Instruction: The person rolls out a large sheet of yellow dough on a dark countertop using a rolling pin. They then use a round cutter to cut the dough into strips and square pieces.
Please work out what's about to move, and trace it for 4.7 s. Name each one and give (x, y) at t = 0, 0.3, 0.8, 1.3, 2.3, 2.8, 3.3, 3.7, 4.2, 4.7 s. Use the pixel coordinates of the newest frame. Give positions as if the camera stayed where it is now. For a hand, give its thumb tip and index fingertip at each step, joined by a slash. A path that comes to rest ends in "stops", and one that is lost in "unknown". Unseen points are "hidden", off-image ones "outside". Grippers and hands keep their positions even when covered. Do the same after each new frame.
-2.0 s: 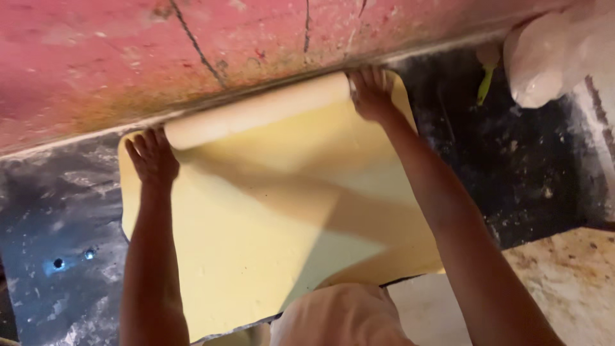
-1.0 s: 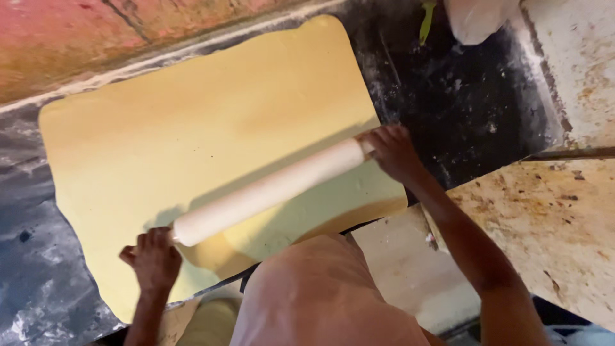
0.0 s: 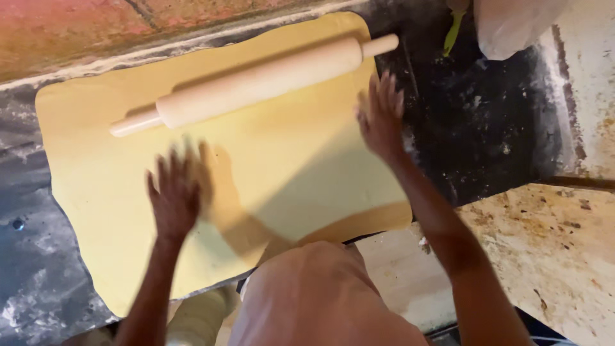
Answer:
pale wooden rolling pin: (260, 83) (260, 83) (287, 124) (313, 209) (355, 187) (275, 66) (334, 99) (362, 208) (347, 218) (344, 279)
left hand: (196, 182)/(182, 157) (226, 224)/(214, 199) (165, 162)/(157, 141) (183, 235)/(181, 229) (223, 212)/(222, 199) (159, 133)/(141, 91) (202, 152)/(199, 139) (244, 226)/(241, 230) (234, 217)/(226, 233) (230, 280)/(230, 283)
right hand: (357, 107)/(375, 76) (342, 155)/(358, 123) (393, 65)/(398, 65) (414, 142)/(419, 149) (441, 126)/(441, 130) unknown

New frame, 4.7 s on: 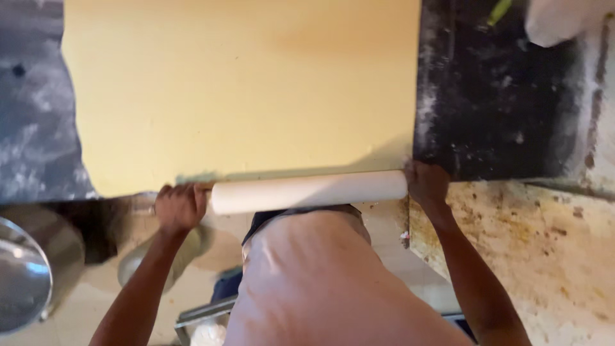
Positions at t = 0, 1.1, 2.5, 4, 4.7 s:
pale wooden rolling pin: (309, 191) (220, 132) (184, 130) (169, 168) (171, 181)
left hand: (195, 187)/(195, 192) (92, 144)/(97, 164) (56, 124)/(54, 139) (97, 110)/(94, 109) (72, 214)/(73, 203)
right hand: (403, 154)/(409, 164) (320, 85)/(333, 101) (286, 98)/(299, 114) (262, 139)/(278, 151) (286, 159)/(281, 138)

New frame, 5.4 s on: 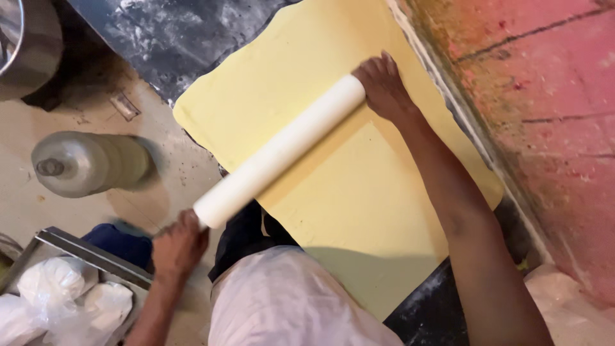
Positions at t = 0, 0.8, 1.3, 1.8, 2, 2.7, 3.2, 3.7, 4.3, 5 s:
pale wooden rolling pin: (280, 152) (216, 91) (349, 138) (265, 25) (268, 44) (379, 91) (440, 33) (397, 76) (331, 194) (461, 98)
left hand: (207, 231)/(194, 217) (136, 181)/(119, 167) (266, 204)/(255, 189) (190, 114)/(175, 97) (165, 102)/(156, 87) outside outside outside (239, 107)/(254, 107) outside
right hand: (367, 89)/(354, 77) (324, 20)/(311, 6) (444, 82)/(434, 69) unknown

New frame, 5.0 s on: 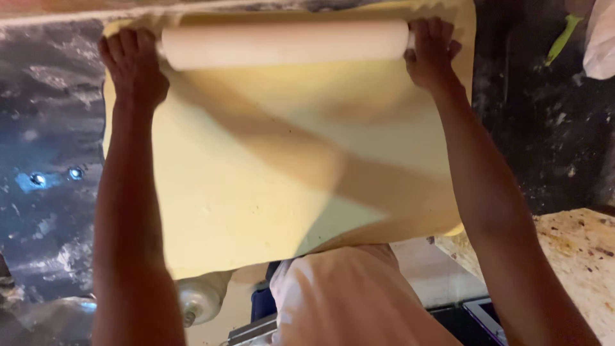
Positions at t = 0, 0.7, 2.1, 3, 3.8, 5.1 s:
pale wooden rolling pin: (285, 44) (262, 157) (250, 46) (304, 207) (296, 43) (333, 32)
left hand: (149, 73)/(149, 46) (143, 199)/(130, 176) (118, 85)/(109, 58) (189, 227)/(191, 213) (165, 86)/(160, 55) (201, 76)/(199, 25)
right hand: (410, 59)/(409, 33) (381, 184)/(391, 160) (391, 48)/(386, 19) (420, 202)/(417, 187) (427, 52)/(427, 27) (469, 31)/(479, 6)

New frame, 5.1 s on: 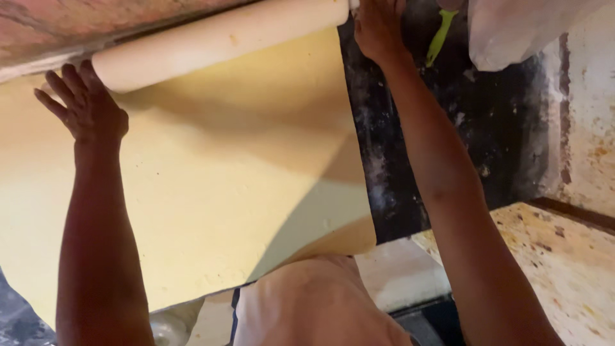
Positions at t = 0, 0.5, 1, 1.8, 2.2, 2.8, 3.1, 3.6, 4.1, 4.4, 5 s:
pale wooden rolling pin: (221, 39) (263, 127) (306, 228) (240, 264) (231, 261) (316, 190) (351, 176) (298, 178) (289, 154) (337, 206) (348, 256)
left hand: (98, 112)/(75, 62) (145, 182)/(143, 160) (198, 277)/(196, 257) (130, 210)/(144, 195) (159, 168)/(170, 160) (243, 90)/(259, 89) (275, 83)/(294, 77) (177, 213)/(177, 196) (202, 240)/(194, 225) (253, 281)/(244, 265) (247, 312)/(250, 295)
right hand: (361, 10)/outside (384, 99)/(379, 77) (412, 197)/(406, 180) (335, 329)/(345, 313) outside (362, 292)/(377, 287) (401, 266)/(418, 261) (412, 159)/(412, 146) unknown

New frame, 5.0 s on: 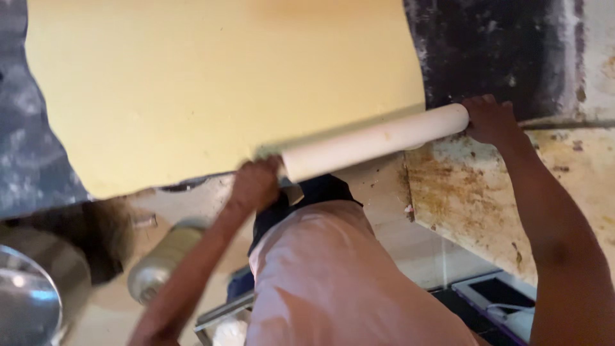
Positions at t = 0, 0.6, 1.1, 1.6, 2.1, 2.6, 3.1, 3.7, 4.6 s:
pale wooden rolling pin: (375, 142) (314, 171) (260, 143) (235, 153) (255, 177) (157, 103) (141, 163) (104, 95) outside
left hand: (270, 178)/(275, 161) (211, 207)/(214, 193) (157, 186)/(156, 167) (128, 196)/(125, 179) (149, 217)/(149, 200) (24, 127)/(31, 106) (35, 191)/(28, 173) outside outside
right hand: (467, 129)/(462, 103) (414, 151)/(405, 132) (367, 122)/(361, 104) (349, 126)/(343, 108) (356, 156)/(345, 137) (276, 105)/(270, 84) (253, 156)/(245, 138) (203, 161)/(211, 146) (58, 252)/(76, 239)

